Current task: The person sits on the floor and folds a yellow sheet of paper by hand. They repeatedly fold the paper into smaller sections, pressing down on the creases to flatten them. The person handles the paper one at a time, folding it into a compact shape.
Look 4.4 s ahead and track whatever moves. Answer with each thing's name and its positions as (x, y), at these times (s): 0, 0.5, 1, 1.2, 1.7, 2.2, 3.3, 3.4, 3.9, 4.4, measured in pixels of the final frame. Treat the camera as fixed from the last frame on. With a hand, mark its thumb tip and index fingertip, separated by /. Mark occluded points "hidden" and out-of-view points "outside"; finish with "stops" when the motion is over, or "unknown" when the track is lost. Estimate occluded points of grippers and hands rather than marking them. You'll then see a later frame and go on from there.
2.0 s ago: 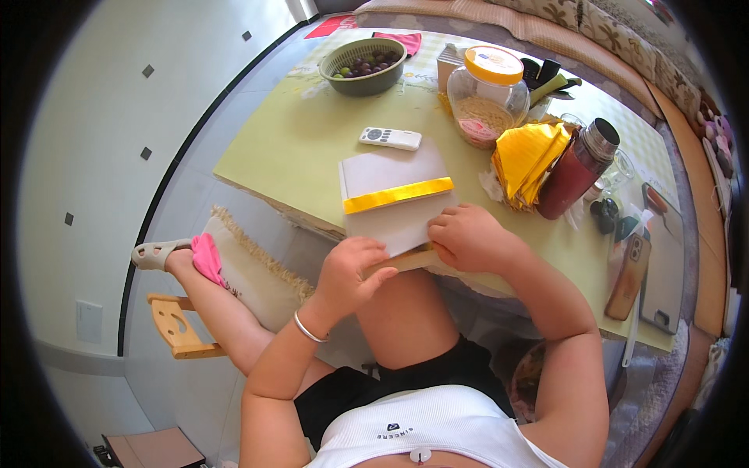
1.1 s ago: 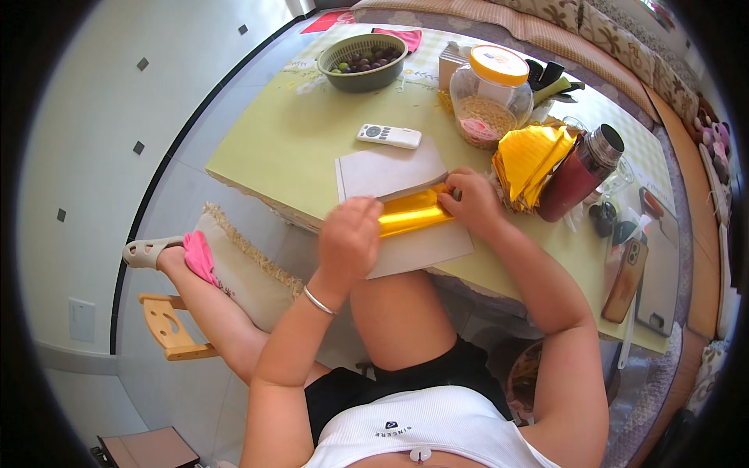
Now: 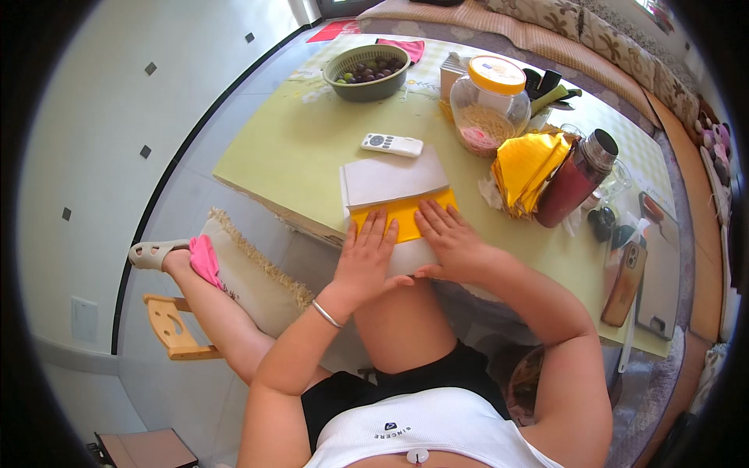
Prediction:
gold foil paper sheet: (404, 215) (403, 214) (394, 212) (392, 209) (386, 206) (390, 203) (385, 210) (383, 215) (399, 219) (396, 221)
left hand: (413, 281)/(393, 220) (416, 292)/(398, 229) (380, 254)/(361, 217) (400, 255)/(391, 227) (412, 238)/(405, 232) (401, 220)/(392, 226) (356, 235)/(359, 226) (351, 240)/(358, 231) (381, 243)/(383, 230) (369, 230)/(363, 205)
right hand: (417, 271)/(420, 212) (424, 273)/(432, 209) (439, 247)/(427, 220) (439, 242)/(426, 220) (441, 229)/(432, 220) (418, 260)/(407, 215) (413, 276)/(394, 230) (417, 277)/(396, 236) (411, 245)/(421, 238) (413, 243)/(423, 236)

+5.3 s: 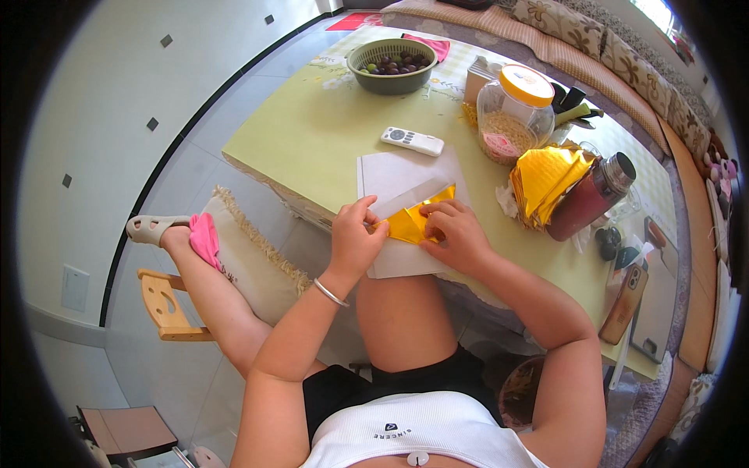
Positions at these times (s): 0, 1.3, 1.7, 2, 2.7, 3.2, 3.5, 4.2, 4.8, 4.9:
gold foil paper sheet: (411, 220) (416, 221) (419, 222) (427, 223) (431, 224) (426, 223) (426, 225) (427, 221) stops
left hand: (381, 223)/(375, 199) (392, 248)/(401, 225) (389, 252)/(404, 223) (409, 232)/(407, 227) (423, 232)/(414, 223) (424, 237)/(416, 218) (426, 240)/(417, 221) (411, 226)/(394, 203) (419, 228)/(415, 218) (419, 232)/(415, 217)
right hand: (426, 243)/(424, 227) (425, 244)/(411, 219) (427, 239)/(419, 194) (443, 213)/(434, 204) (440, 215)/(426, 205) (442, 226)/(428, 205) (442, 228)/(428, 204) (434, 201)/(403, 180) (443, 212)/(430, 191) (445, 210)/(433, 186)

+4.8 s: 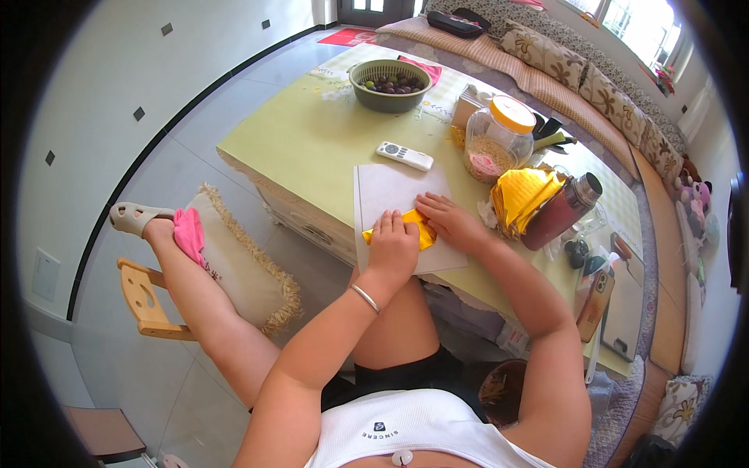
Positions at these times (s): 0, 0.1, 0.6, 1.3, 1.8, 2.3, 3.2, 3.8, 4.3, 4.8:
gold foil paper sheet: (418, 228) (417, 227) (412, 230) (409, 229) (413, 228) (413, 228) (411, 233) (403, 209) (401, 212) (394, 217)
left hand: (407, 235)/(403, 226) (407, 239)/(404, 225) (410, 254)/(397, 224) (423, 285)/(414, 233) (422, 284)/(403, 227) (418, 286)/(413, 232) (374, 240)/(378, 232) (361, 235)/(356, 231) (355, 237)/(354, 234) (352, 242)/(353, 237)
right hand: (429, 222)/(418, 203) (431, 221)/(420, 198) (430, 227)/(421, 199) (422, 244)/(417, 206) (422, 246)/(423, 202) (427, 242)/(423, 203) (434, 251)/(428, 210) (449, 206)/(446, 203) (448, 208)/(444, 206) (440, 217)/(433, 210)

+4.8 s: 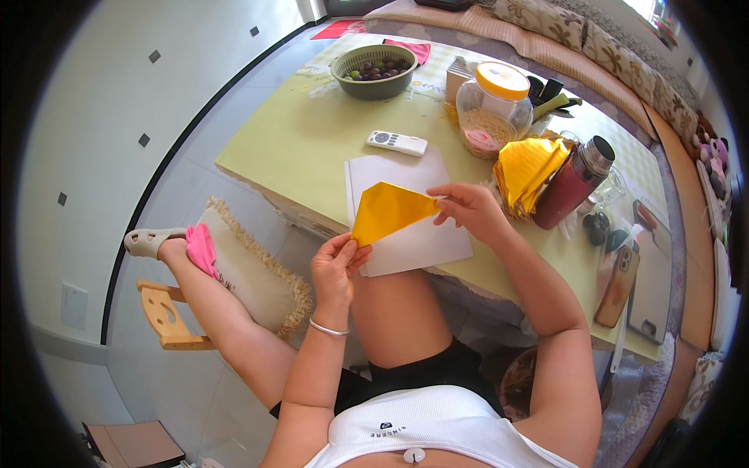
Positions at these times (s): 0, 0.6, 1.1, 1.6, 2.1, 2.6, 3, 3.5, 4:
gold foil paper sheet: (390, 209) (393, 221) (395, 226) (398, 223) (396, 225) (396, 227) (396, 227) (396, 228) (415, 156)
left hand: (350, 240)/(352, 234) (356, 247)/(358, 243) (357, 252)/(360, 250) (356, 249)/(358, 250) (355, 250)/(354, 250) (359, 251)/(358, 255) (356, 254)/(355, 258) (359, 256)/(356, 256) (370, 202)/(368, 199)
right hand: (438, 204)/(430, 197) (437, 214)/(431, 214) stops

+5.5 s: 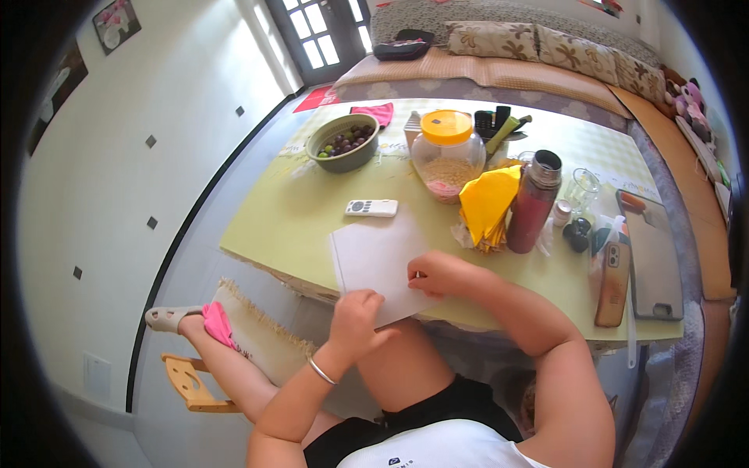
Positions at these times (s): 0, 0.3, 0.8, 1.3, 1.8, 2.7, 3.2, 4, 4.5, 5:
gold foil paper sheet: (382, 260) (380, 262) (380, 266) (393, 276) (389, 258) (384, 253) (381, 254) (386, 252) (384, 252) (380, 254)
left hand: (389, 320)/(382, 303) (386, 330)/(380, 311) (378, 319)/(376, 314) (363, 281)/(364, 280) (357, 277)/(335, 259) (344, 271)/(345, 260) (346, 275)/(347, 269) (354, 269)/(364, 253) (382, 289)/(386, 265) (391, 303)/(388, 268)
right hand: (412, 286)/(416, 287) (414, 298)/(415, 285) (421, 310)/(415, 288) (423, 267)/(424, 262) (415, 241)/(415, 224) (422, 243)/(420, 237) (421, 242)/(419, 238) (424, 241)/(421, 238) (426, 242)/(422, 239) (400, 270)/(393, 245)

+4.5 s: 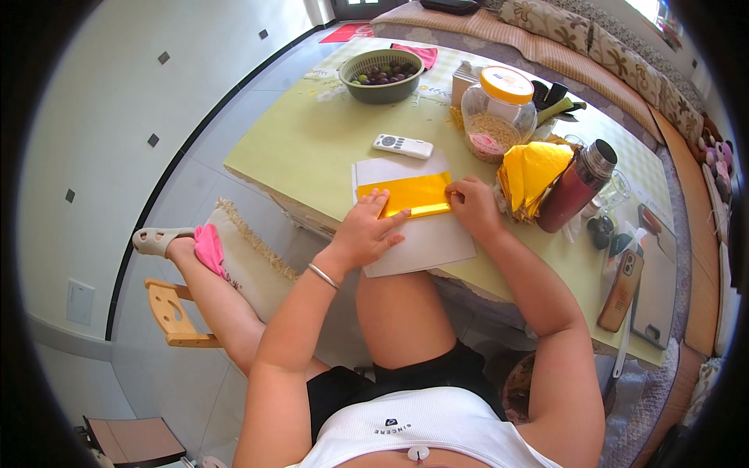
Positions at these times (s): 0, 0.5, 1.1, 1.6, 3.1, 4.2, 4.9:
gold foil paper sheet: (408, 195) (404, 197) (406, 196) (406, 198) (411, 202) (411, 219) (411, 223)
left hand: (400, 235)/(409, 210) (407, 252)/(410, 213) (407, 258)/(409, 212) (384, 264)/(377, 218) (366, 202)/(365, 202) (367, 223)/(358, 224) (371, 231)/(360, 231)
right hand: (454, 195)/(450, 191) (423, 219)/(421, 191) (406, 252)/(411, 201) (421, 253)/(430, 201) (454, 186)/(450, 184) (457, 211)/(460, 215) (462, 216)/(467, 216)

